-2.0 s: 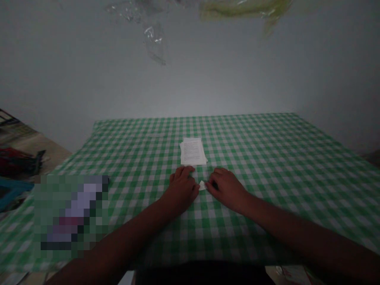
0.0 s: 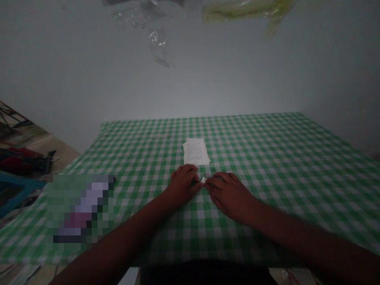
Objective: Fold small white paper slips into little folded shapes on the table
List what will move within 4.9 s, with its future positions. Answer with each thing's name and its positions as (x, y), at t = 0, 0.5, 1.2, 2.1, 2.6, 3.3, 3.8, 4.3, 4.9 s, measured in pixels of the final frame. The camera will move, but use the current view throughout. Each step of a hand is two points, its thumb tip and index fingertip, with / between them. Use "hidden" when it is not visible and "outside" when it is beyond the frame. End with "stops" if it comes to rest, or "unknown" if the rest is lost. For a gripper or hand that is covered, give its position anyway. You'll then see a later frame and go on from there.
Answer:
left hand: (201, 186)/(198, 183) (200, 185)/(197, 185) (199, 185)/(196, 183) (199, 186)/(195, 185) (198, 186)/(194, 185) (202, 187)/(206, 184) (201, 181)/(205, 180) (204, 183)/(209, 173) (207, 187)/(214, 176)
right hand: (212, 195)/(204, 187) (212, 195)/(205, 188) (213, 194)/(204, 188) (218, 193)/(208, 186) (221, 190)/(212, 185) (220, 190)/(214, 186) (212, 189)/(206, 187) (212, 186)/(205, 179) (210, 183)/(209, 184)

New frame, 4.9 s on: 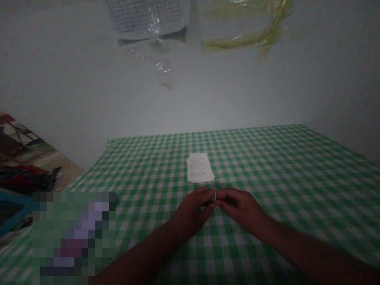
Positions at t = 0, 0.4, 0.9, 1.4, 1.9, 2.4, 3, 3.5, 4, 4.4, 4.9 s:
small folded white paper boat: (216, 199) (214, 200) (215, 200) (214, 198) (214, 199) (214, 199) (215, 198) (215, 213) (215, 213) (218, 216) (216, 217)
left hand: (214, 206)/(221, 194) (210, 203)/(216, 191) (211, 204)/(217, 195) (210, 201)/(216, 193) (209, 201)/(214, 194) (210, 200)/(216, 194) (212, 198)/(216, 193) (212, 199)/(211, 197) (207, 196)/(209, 196) (210, 202)/(211, 202) (206, 202)/(211, 202)
right hand: (217, 202)/(216, 202) (219, 198)/(215, 198) (220, 199)/(215, 197) (221, 198)/(215, 196) (220, 198)/(214, 196) (220, 198)/(215, 196) (220, 198)/(215, 196) (216, 197)/(211, 195) (217, 215)/(210, 208) (230, 241)/(210, 215) (220, 230)/(209, 217)

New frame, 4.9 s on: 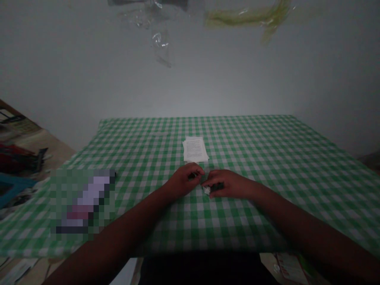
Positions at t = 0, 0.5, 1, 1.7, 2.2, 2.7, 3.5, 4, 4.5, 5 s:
small folded white paper boat: (207, 189) (208, 183) (210, 180) (208, 176) (207, 173) (207, 175) (207, 171) (207, 175) (208, 180) (209, 178)
left hand: (200, 177)/(204, 177) (205, 181)/(206, 179) (208, 182)/(208, 179) (205, 174)/(204, 176) (204, 172)/(202, 175) (206, 176)/(203, 177) (207, 175)/(204, 172) (208, 177)/(206, 178) (208, 177)/(207, 177) (210, 179)/(209, 173)
right hand: (210, 199)/(201, 190) (209, 189)/(203, 182) (207, 185)/(203, 176) (208, 183)/(207, 170) (210, 178)/(210, 170) (211, 177)/(211, 171) (211, 175)/(211, 173) (211, 175)/(211, 176) (210, 175)/(211, 178) (209, 176)/(208, 177)

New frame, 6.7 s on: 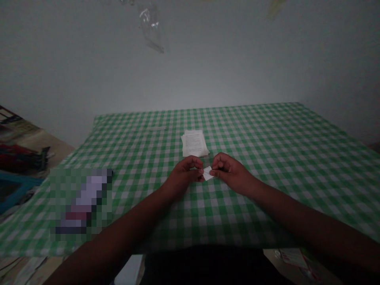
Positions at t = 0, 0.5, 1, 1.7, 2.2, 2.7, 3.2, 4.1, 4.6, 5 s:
small folded white paper boat: (208, 173) (208, 170) (210, 173) (208, 171) (208, 179) (214, 186) (215, 185) (209, 177) (206, 164) (206, 161)
left hand: (204, 171)/(201, 166) (207, 175)/(202, 167) (210, 182)/(207, 172) (210, 177)/(208, 175) (206, 177)/(205, 181) (213, 184)/(205, 193) (212, 182)/(204, 194) (206, 175)/(206, 179) (196, 162)/(196, 165) (194, 160)/(193, 163)
right hand: (209, 172)/(215, 168) (208, 169)/(209, 170) (211, 172)/(210, 174) (211, 173)/(212, 168) (210, 178)/(210, 183) (212, 182)/(216, 188) (212, 177)/(216, 186) (209, 176)/(210, 178) (214, 163)/(217, 167) (217, 160)/(216, 161)

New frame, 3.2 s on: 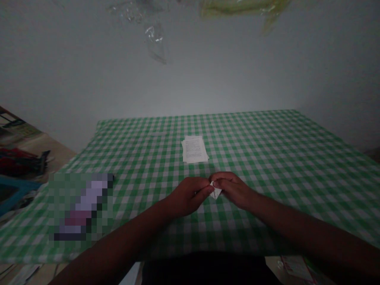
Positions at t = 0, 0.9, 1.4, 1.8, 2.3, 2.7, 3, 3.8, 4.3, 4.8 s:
small folded white paper boat: (215, 190) (209, 183) (206, 169) (206, 167) (208, 172) (207, 174) (206, 176) (208, 172) (208, 174) (207, 180)
left hand: (212, 188)/(204, 200) (206, 181)/(206, 184) (196, 167)/(196, 170) (194, 166)/(194, 168) (201, 181)/(207, 176) (204, 180)/(205, 177) (206, 181)/(201, 175) (205, 175)/(201, 174) (203, 176)/(201, 179) (204, 185)/(210, 183)
right hand: (212, 183)/(215, 192) (209, 181)/(210, 183) (214, 169)/(217, 172) (216, 165)/(216, 166) (214, 171)/(216, 173) (212, 176)/(213, 175) (209, 180)/(211, 174) (212, 171)/(215, 168) (214, 170)/(211, 168) (210, 177)/(210, 180)

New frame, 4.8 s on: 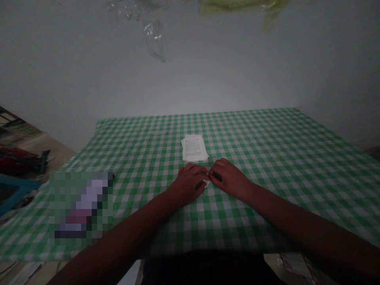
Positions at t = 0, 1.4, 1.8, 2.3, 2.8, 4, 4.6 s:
small folded white paper boat: (207, 179) (207, 180) (207, 180) (208, 178) (207, 181) (209, 168) (223, 152)
left hand: (204, 184)/(210, 181) (205, 191)/(208, 175) (204, 191)/(208, 182) (203, 190)/(207, 190) (204, 189)/(209, 186) (190, 169)/(194, 159) (186, 160)/(188, 157)
right hand: (210, 175)/(210, 179) (209, 175)/(210, 176) (211, 175)/(211, 176) (211, 173)/(209, 174) (210, 178)/(208, 173) (215, 180)/(212, 176) (222, 169)/(222, 160)

